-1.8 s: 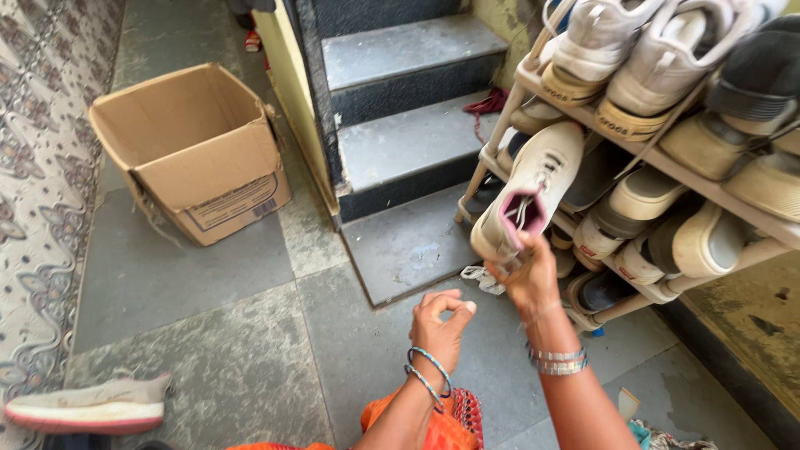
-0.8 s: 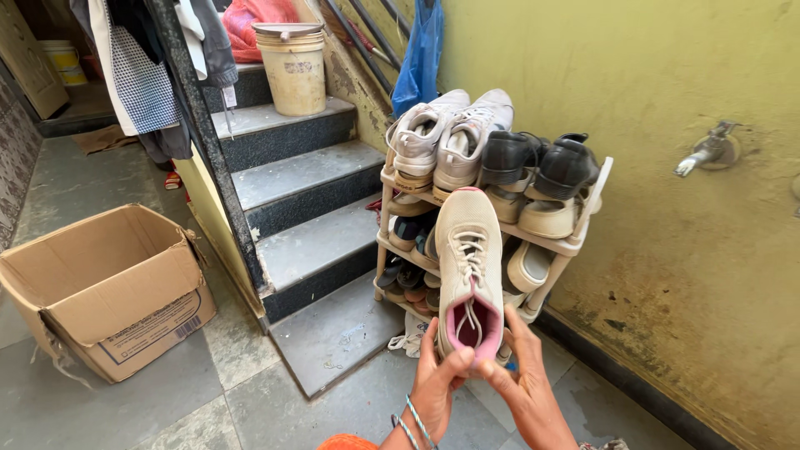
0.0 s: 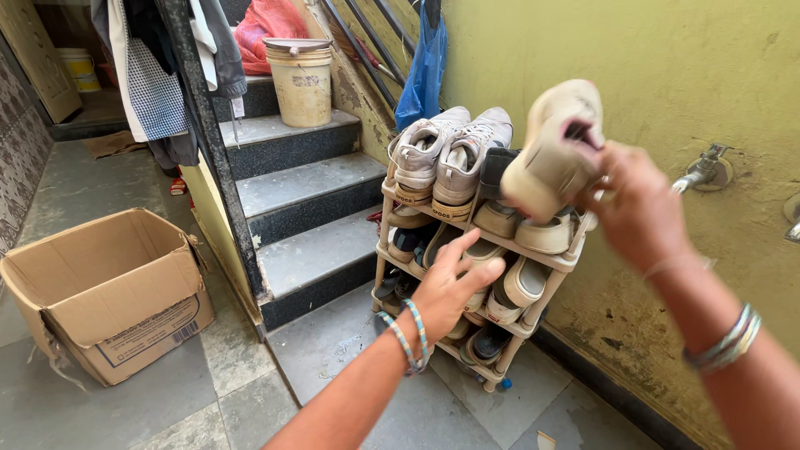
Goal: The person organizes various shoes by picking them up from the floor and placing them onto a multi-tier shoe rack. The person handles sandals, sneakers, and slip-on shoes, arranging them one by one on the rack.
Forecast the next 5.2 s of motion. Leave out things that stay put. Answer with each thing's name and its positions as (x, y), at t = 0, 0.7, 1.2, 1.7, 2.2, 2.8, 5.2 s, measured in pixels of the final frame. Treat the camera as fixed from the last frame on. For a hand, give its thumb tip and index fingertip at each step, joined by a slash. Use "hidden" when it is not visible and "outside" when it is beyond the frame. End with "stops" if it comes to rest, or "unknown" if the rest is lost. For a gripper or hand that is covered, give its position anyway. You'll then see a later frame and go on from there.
left hand: (494, 267)/(473, 234) (393, 302)/(393, 291) (325, 323)/(329, 316) (158, 383)/(175, 379) outside outside unknown
right hand: (570, 195)/(592, 171) (558, 141)/(563, 110) (547, 130)/(547, 102) (467, 169)/(454, 139) outside/(187, 441) outside/(226, 442) outside/(239, 447)

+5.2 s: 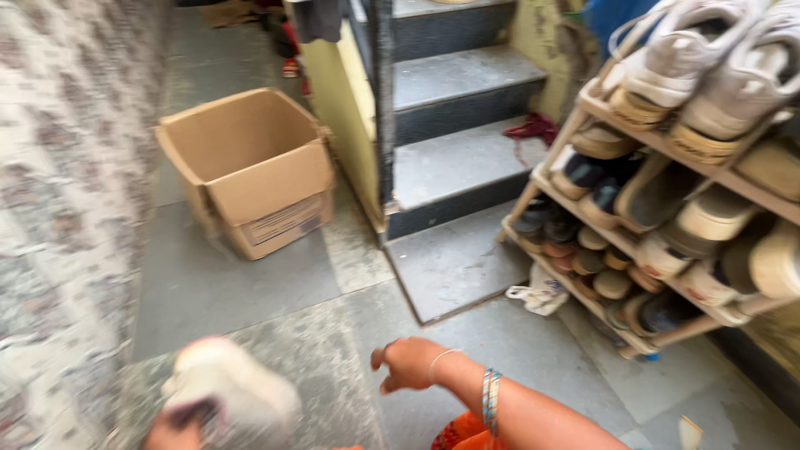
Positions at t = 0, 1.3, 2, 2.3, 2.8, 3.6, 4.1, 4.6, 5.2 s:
beige sneaker with pink lining: hidden (647, 200) outside outside outside hidden hidden hidden hidden
navy blue sandal: outside outside outside outside outside outside outside outside (220, 388)
right hand: (385, 391)/(377, 367) (574, 258)/(586, 220) outside outside outside (393, 290)/(380, 257) (355, 369)/(355, 349) (363, 378)/(362, 359) (387, 389)/(381, 370)

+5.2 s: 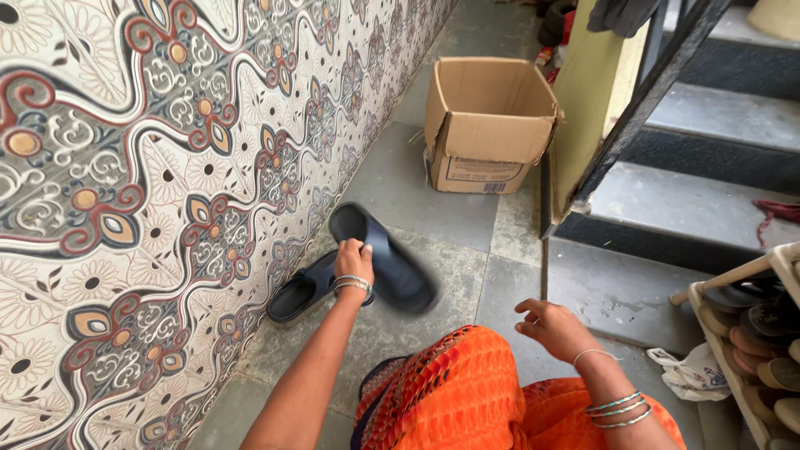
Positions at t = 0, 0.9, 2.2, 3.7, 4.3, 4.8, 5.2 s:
navy blue sandal: (382, 257) (667, 218) (537, 308) (705, 254) outside outside outside
navy blue sandal: (306, 286) (306, 286) (314, 286) (544, 317) stops
left hand: (370, 247)/(364, 248) (587, 230)/(589, 237) (329, 315)/(320, 311) (536, 277)/(540, 281) (501, 253)/(507, 254) (497, 246)/(504, 245) (504, 243)/(511, 242)
right hand: (519, 326)/(519, 311) (587, 307)/(630, 288) (569, 323)/(565, 338) (672, 294)/(715, 288) outside outside outside

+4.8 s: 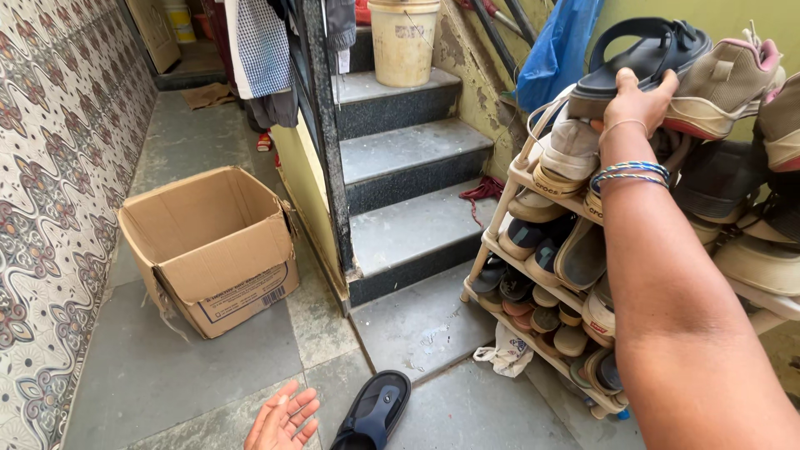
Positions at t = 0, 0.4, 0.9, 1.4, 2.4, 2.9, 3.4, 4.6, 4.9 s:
navy blue sandal: (638, 65) (623, 71) (634, 90) stops
navy blue sandal: (372, 415) (372, 415) (372, 415) (368, 438) (392, 400) (386, 361) (376, 294) (549, 275) (552, 270)
left hand: (281, 401)/(293, 388) (281, 400)/(292, 387) (304, 402)/(310, 394) outside (380, 395)/(365, 393) (380, 400)/(377, 392) (343, 337)/(333, 325) (479, 324)/(487, 319) (481, 334)/(489, 328)
right hand: (622, 73)/(670, 67) (617, 73)/(665, 85) (430, 271)/(445, 249) (367, 366)/(367, 346) (352, 401)/(342, 386) (367, 409)/(365, 373) (395, 408)/(428, 324) (548, 325)/(564, 305) (557, 311)/(570, 297)

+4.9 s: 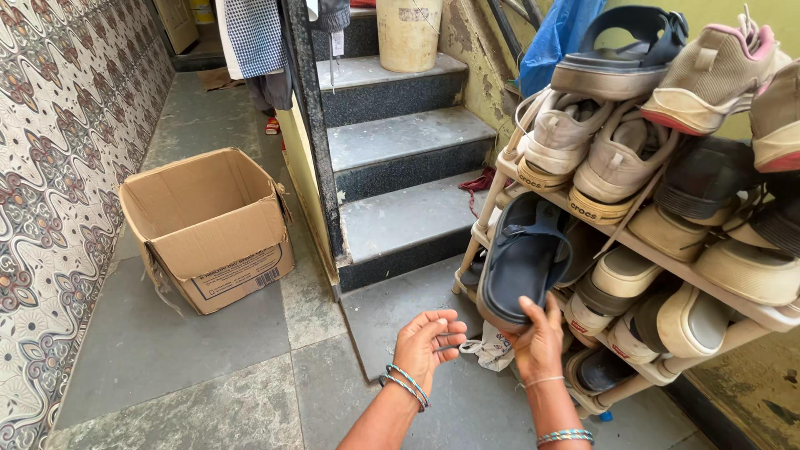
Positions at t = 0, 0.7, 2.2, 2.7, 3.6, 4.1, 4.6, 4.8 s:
beige sneaker with pink lining: (779, 117) (779, 117) (779, 117) (779, 117) (779, 117) (779, 117) outside (786, 147)
beige sneaker with pink lining: (710, 77) (710, 77) (710, 77) (710, 77) (710, 77) (697, 95) (743, 87) (714, 103)
navy blue sandal: (525, 260) (546, 372) outside outside outside stops
left hand: (442, 322)/(452, 317) (487, 381)/(482, 366) (491, 377)/(487, 369) (496, 382)/(490, 374) unknown
right hand: (524, 302)/(544, 288) (556, 417)/(583, 381) outside outside (766, 98)/(756, 40) (687, 98)/(716, 78) (745, 81)/(755, 62) (719, 103)/(730, 91)

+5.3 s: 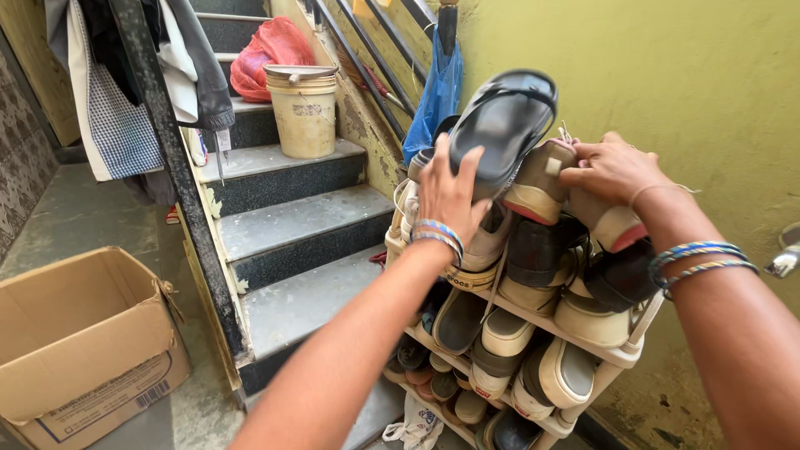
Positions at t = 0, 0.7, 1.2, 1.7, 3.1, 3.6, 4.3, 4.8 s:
navy blue sandal: (500, 130) (510, 127) (514, 135) (514, 135) (512, 122) (453, 125) outside outside
left hand: (486, 206)/(479, 144) (479, 185)/(487, 111) (469, 227)/(476, 143) (235, 413)/(333, 337) (354, 285)/(387, 251) (342, 347)/(345, 270) outside outside
right hand: (565, 176)/(567, 160) (563, 173)/(572, 151) (616, 170)/(636, 155) (666, 295)/(679, 264) (476, 164)/(501, 118) (443, 194)/(433, 166) outside outside

